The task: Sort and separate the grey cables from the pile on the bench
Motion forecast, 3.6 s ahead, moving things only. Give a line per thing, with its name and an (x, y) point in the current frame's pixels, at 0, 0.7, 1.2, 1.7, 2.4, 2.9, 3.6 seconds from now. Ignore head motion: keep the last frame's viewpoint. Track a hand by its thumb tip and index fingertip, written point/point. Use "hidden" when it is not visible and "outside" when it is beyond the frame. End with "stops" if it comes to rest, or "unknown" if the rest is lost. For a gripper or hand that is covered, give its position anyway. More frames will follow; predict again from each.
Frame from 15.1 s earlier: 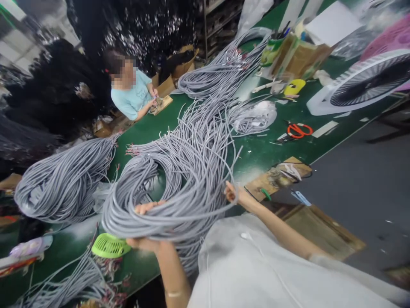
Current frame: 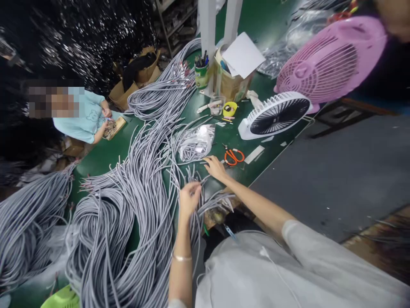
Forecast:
clear plastic bag of cable offcuts: (195, 143) (195, 137) (196, 111) (210, 132) stops
left hand: (197, 186)/(199, 184) (178, 145)/(179, 148) (173, 99)/(174, 106) (188, 162)/(189, 159) (207, 140)/(206, 139) (197, 213)/(195, 209) (204, 218)/(203, 216)
right hand: (206, 163)/(203, 160) (203, 144)/(206, 145) (214, 107)/(219, 90) (210, 158)/(204, 158) (213, 145)/(211, 146) (212, 170)/(208, 171) (211, 206)/(211, 212)

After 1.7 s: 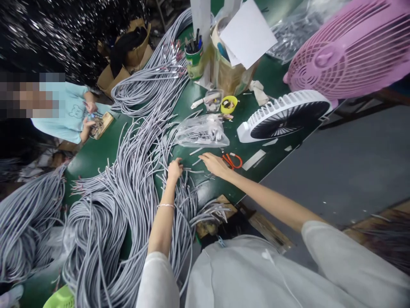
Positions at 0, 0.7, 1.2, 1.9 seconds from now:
left hand: (182, 165)/(182, 161) (200, 144)/(200, 142) (189, 224)/(187, 218) (197, 225)/(196, 223)
right hand: (205, 162)/(198, 161) (207, 150)/(205, 149) (206, 175)/(203, 176) (204, 216)/(204, 221)

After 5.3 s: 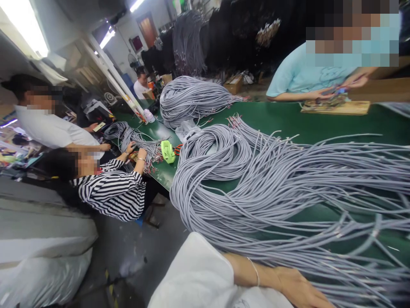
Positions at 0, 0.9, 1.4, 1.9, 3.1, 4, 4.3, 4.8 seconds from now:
small bunch of grey cables: hidden (299, 289) (303, 297) (305, 301) (323, 279) (316, 286) (315, 281) (315, 282)

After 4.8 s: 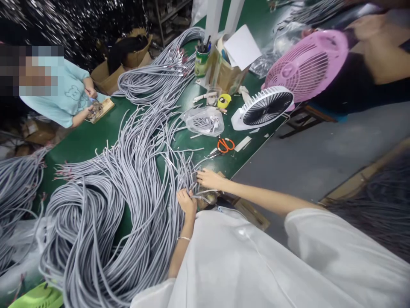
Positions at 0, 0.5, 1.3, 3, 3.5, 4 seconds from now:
small bunch of grey cables: (200, 193) (202, 192) (196, 185) (211, 195) (216, 195) (212, 191)
left hand: (188, 190)/(188, 191) (188, 189)/(189, 190) (192, 188)/(189, 183) (203, 190)/(204, 191) (200, 189)/(202, 195) (199, 187)/(200, 194)
right hand: (200, 183)/(199, 186) (221, 196)/(224, 196) (199, 180)/(199, 180) unknown

